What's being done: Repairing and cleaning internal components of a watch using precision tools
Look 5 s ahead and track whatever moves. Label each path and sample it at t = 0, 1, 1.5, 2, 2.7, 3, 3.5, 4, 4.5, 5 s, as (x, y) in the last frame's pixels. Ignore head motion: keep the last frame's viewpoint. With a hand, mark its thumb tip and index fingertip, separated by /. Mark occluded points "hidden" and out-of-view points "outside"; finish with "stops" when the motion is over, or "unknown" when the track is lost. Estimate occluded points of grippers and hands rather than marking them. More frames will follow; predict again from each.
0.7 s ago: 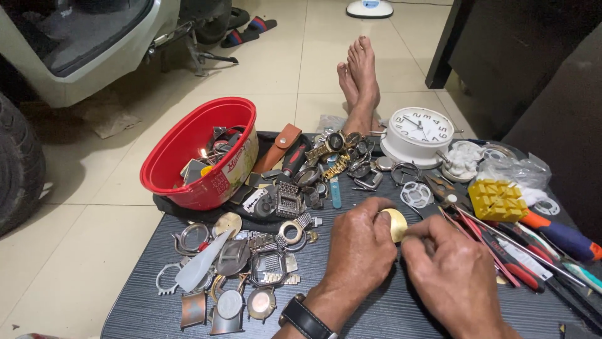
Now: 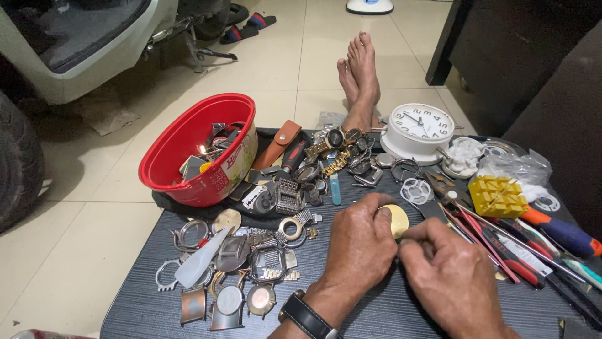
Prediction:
right hand: (411, 251)/(407, 246) (413, 223)/(411, 226) (416, 235)/(412, 236) (411, 238)/(411, 239) (414, 236)/(410, 237) (414, 238)/(412, 240) (415, 235)/(411, 234) (412, 242)/(408, 241) (413, 228)/(413, 231) (412, 243)/(407, 243)

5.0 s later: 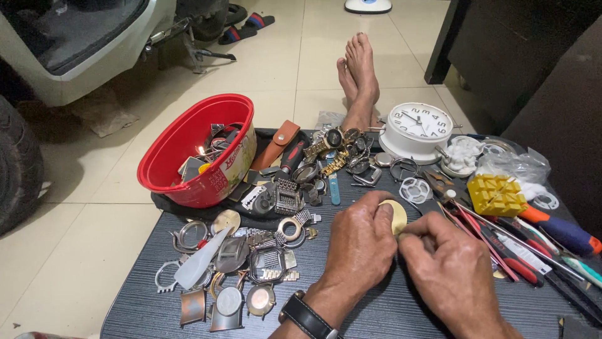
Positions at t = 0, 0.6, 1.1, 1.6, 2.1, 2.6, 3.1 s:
right hand: (412, 244)/(406, 244) (414, 244)/(410, 243) (415, 244)/(413, 242) (414, 234)/(414, 235) (413, 243)/(411, 244) (416, 227)/(411, 230) (417, 241)/(415, 242)

